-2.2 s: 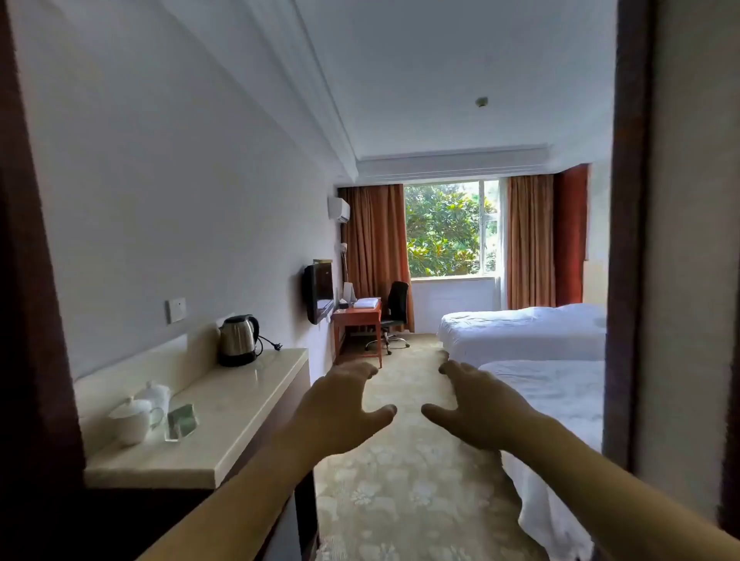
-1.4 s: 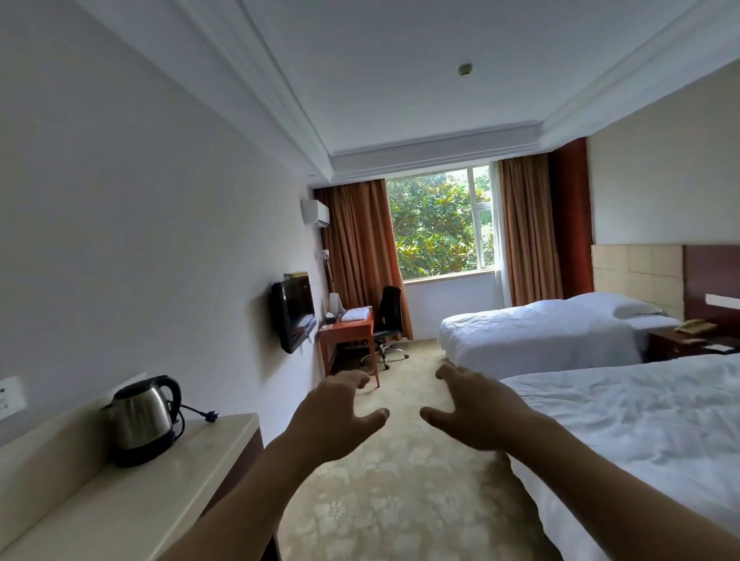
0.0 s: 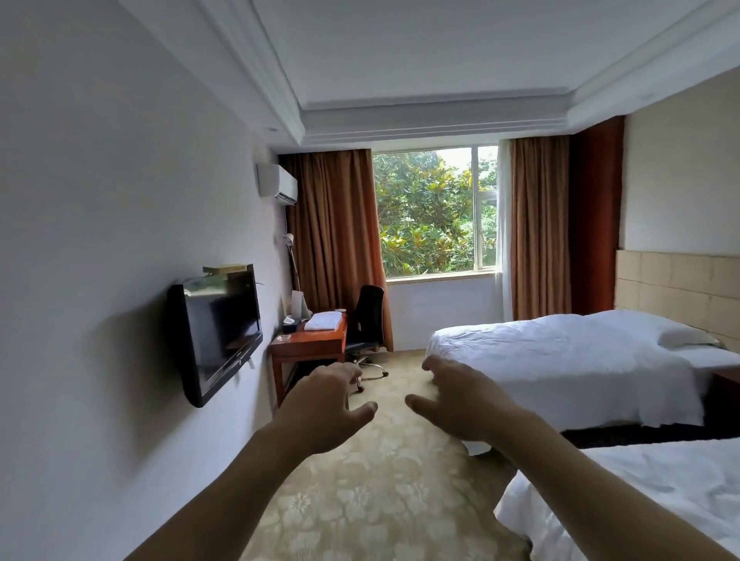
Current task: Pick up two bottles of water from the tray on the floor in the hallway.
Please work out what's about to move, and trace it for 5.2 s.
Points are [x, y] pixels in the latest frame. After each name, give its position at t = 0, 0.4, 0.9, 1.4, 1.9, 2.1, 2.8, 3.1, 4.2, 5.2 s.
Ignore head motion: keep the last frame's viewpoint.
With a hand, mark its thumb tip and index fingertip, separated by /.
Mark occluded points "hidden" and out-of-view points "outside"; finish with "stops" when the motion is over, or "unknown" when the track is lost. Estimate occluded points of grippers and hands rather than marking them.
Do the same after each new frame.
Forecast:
left hand: [381, 403]/[364, 365] [398, 323]/[387, 305] [371, 296]/[367, 287] [378, 278]/[375, 273] [377, 267]/[372, 263] [372, 267]/[367, 263] [309, 270]/[303, 267] [273, 277]/[265, 274] [358, 289]/[361, 288] [363, 337]/[370, 337]
right hand: [403, 398]/[418, 361] [411, 319]/[421, 309] [379, 300]/[387, 292] [388, 277]/[394, 273] [383, 266]/[386, 264] [377, 265]/[380, 263] [314, 267]/[316, 265] [275, 274]/[273, 273] [348, 289]/[339, 288] [331, 337]/[313, 336]

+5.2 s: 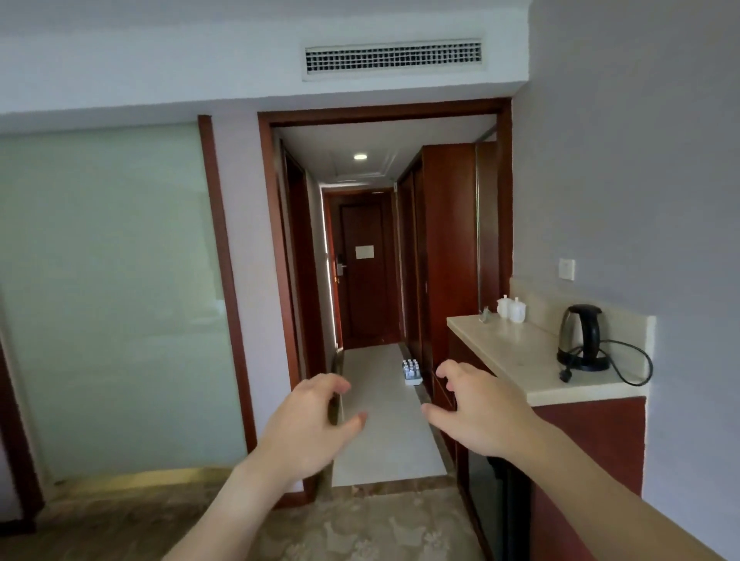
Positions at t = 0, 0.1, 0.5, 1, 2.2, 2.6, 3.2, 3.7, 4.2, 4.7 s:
left hand: [367, 409]/[355, 380] [367, 370]/[356, 348] [357, 324]/[349, 310] [340, 283]/[336, 277] [367, 269]/[364, 267] [368, 262]/[366, 260] [375, 257]/[373, 255] [371, 260]/[369, 259] [379, 275]/[379, 275] [393, 292]/[394, 292]
right hand: [419, 401]/[431, 364] [415, 367]/[425, 337] [387, 324]/[396, 309] [356, 285]/[366, 274] [376, 269]/[381, 262] [377, 260]/[382, 256] [382, 257]/[385, 254] [377, 259]/[380, 257] [384, 273]/[388, 272] [399, 295]/[401, 295]

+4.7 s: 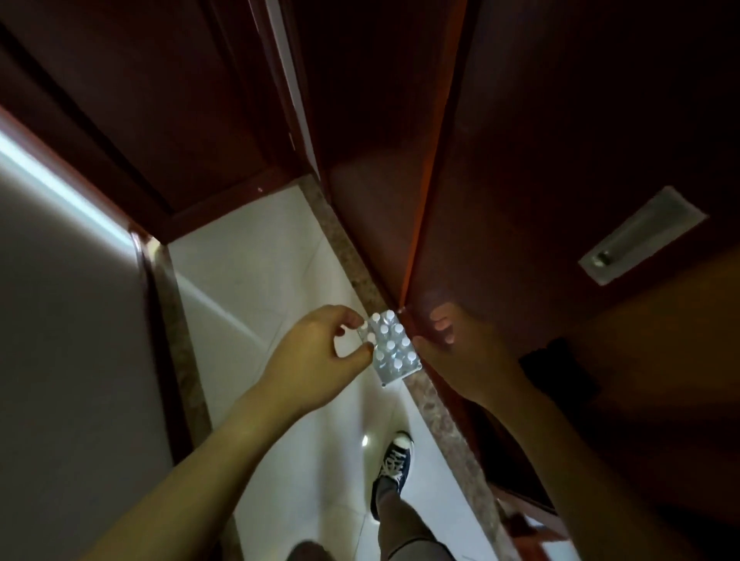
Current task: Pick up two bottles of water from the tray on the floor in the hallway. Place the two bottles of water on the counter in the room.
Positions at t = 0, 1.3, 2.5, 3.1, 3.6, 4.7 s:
clear water bottle with white cap: [383, 369] [380, 361] [335, 192] outside hidden hidden
clear water bottle with white cap: [398, 367] [392, 366] [408, 196] hidden hidden hidden
left hand: [373, 342]/[366, 320] [385, 366]/[379, 349] [353, 208]/[336, 188] outside unknown
right hand: [415, 337]/[429, 327] [383, 368]/[395, 360] [399, 219]/[430, 187] unknown

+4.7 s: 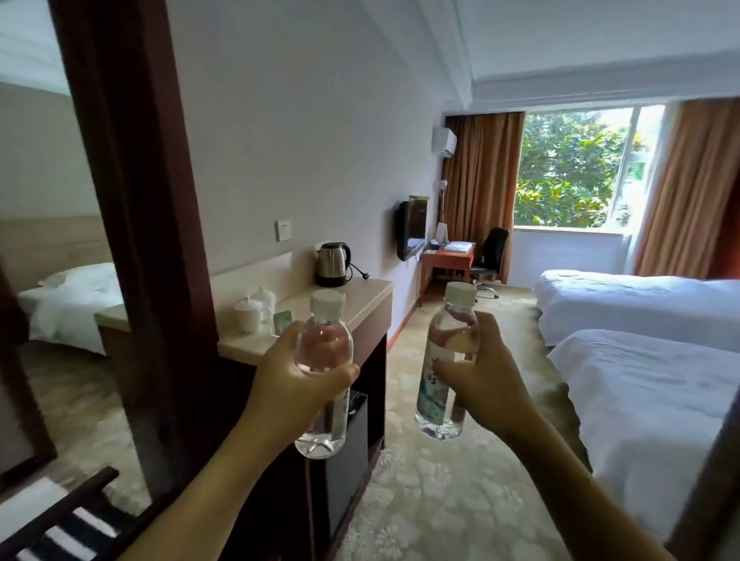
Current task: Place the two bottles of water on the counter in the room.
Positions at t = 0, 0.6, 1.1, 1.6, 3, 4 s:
clear water bottle with white cap: [323, 376] [377, 288] [406, 260] [380, 251] [339, 280] [296, 274]
clear water bottle with white cap: [447, 363] [452, 297] [456, 264] [414, 255] [347, 272] [303, 269]
left hand: [352, 371]/[339, 340] [392, 283]/[388, 270] [419, 257]/[412, 249] [390, 250]/[384, 243] [344, 299]/[329, 294] [299, 291]/[288, 286]
right hand: [433, 362]/[449, 316] [433, 290]/[453, 262] [447, 259]/[457, 242] [410, 250]/[413, 240] [344, 297]/[339, 289] [304, 292]/[299, 284]

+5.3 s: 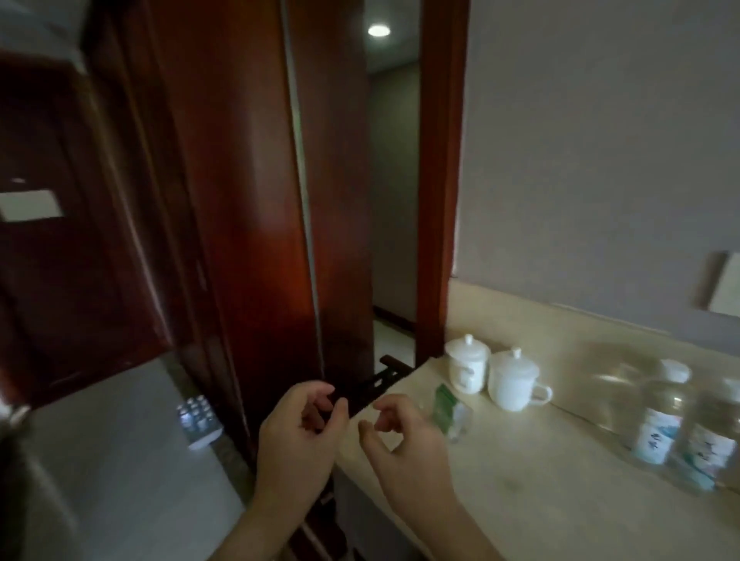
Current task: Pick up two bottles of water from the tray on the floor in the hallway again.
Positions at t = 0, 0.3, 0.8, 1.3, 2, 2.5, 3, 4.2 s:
clear water bottle with white cap: hidden hidden hidden hidden hidden hidden [131, 307] [181, 419]
clear water bottle with white cap: hidden hidden hidden hidden hidden hidden [134, 306] [188, 421]
left hand: [344, 409]/[341, 400] [116, 428]/[98, 413] outside [41, 328]/[34, 319] [44, 273]/[40, 266] [78, 270]/[78, 266] [127, 303]/[127, 300] [183, 417]/[185, 410]
right hand: [362, 428]/[370, 413] [157, 423]/[171, 405] [57, 374]/[61, 365] [78, 326]/[86, 316] [69, 279]/[75, 271] [97, 274]/[104, 269] [145, 303]/[151, 301] [182, 423]/[192, 417]

